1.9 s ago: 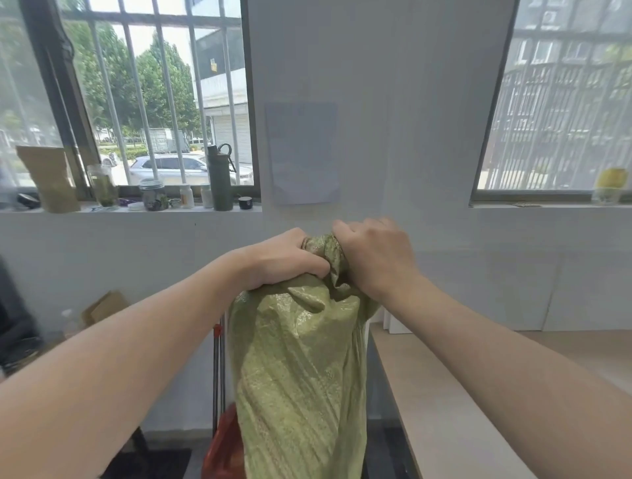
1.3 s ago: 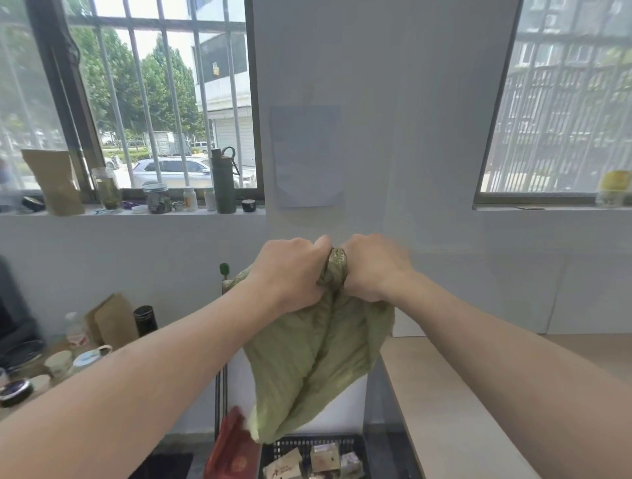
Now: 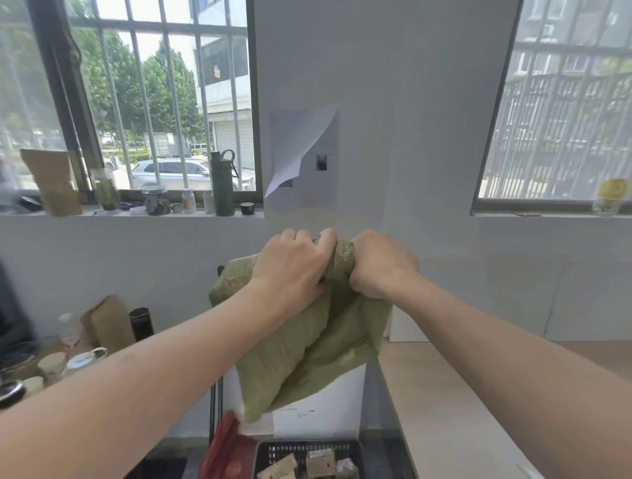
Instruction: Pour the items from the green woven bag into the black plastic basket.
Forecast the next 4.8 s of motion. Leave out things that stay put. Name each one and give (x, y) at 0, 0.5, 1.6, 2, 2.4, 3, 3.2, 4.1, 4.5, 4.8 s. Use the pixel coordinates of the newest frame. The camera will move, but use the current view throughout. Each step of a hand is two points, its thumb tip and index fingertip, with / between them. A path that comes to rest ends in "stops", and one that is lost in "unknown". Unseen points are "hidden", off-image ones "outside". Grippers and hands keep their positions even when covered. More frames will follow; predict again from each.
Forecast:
green woven bag: (304, 331) (316, 342) (325, 348) (330, 346) (310, 335) (329, 341) (334, 342) (319, 349) (324, 321) (319, 321)
left hand: (324, 276)/(321, 236) (312, 255)/(307, 254) (325, 279)/(322, 261) (317, 258)/(304, 259) (336, 281)/(328, 262) (313, 274)/(327, 241) (316, 268)/(315, 255) (353, 313)/(338, 244) (327, 275)/(325, 251) (320, 270)/(319, 260)
right hand: (365, 275)/(356, 269) (356, 287)/(352, 214) (365, 296)/(363, 281) (352, 291)/(352, 229) (364, 262)/(358, 253) (343, 292)/(356, 277) (343, 285)/(350, 243) (363, 255)/(358, 242) (345, 281)/(353, 268) (348, 301)/(354, 242)

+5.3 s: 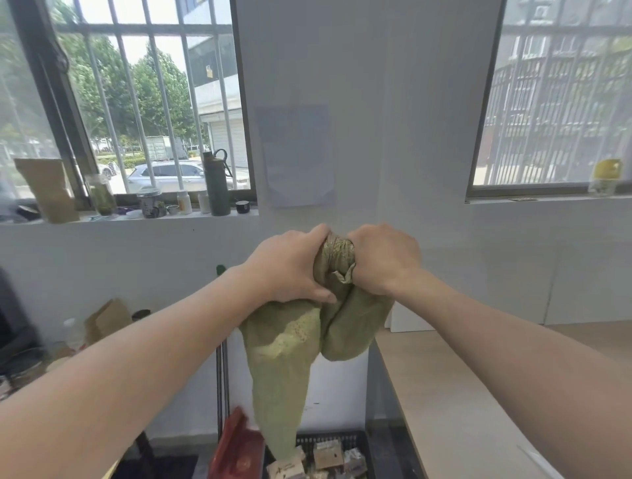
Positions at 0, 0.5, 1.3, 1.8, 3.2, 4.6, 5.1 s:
green woven bag: (306, 321) (314, 301) (305, 302) (321, 290) (311, 299) (332, 262) (333, 279)
left hand: (336, 299)/(327, 252) (309, 267)/(311, 245) (333, 280)/(322, 244) (308, 261)/(313, 238) (310, 263)/(301, 261) (316, 262)/(316, 248) (328, 279)/(312, 279)
right hand: (355, 263)/(356, 258) (336, 280)/(344, 270) (356, 251)/(350, 247) (339, 280)/(343, 261) (341, 286)/(341, 239) (330, 289)/(336, 239) (359, 269)/(359, 245)

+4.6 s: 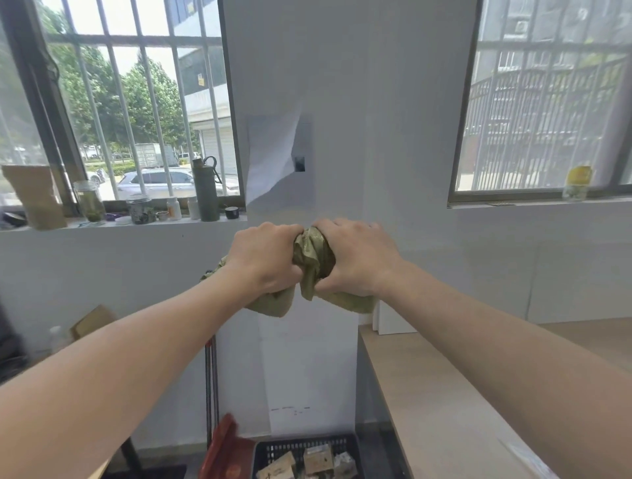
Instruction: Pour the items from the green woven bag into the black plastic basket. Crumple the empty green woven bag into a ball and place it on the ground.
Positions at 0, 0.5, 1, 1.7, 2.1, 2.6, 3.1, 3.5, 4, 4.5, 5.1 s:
green woven bag: (312, 262) (313, 277) (284, 295) (258, 432) outside outside outside outside outside outside outside
left hand: (297, 261)/(297, 248) (307, 276)/(292, 277) (254, 297)/(258, 271) (243, 439)/(251, 400) outside outside outside outside outside outside outside
right hand: (310, 286)/(316, 240) (337, 267)/(337, 245) (301, 308)/(304, 288) (262, 459)/(275, 434) outside outside outside outside outside outside outside

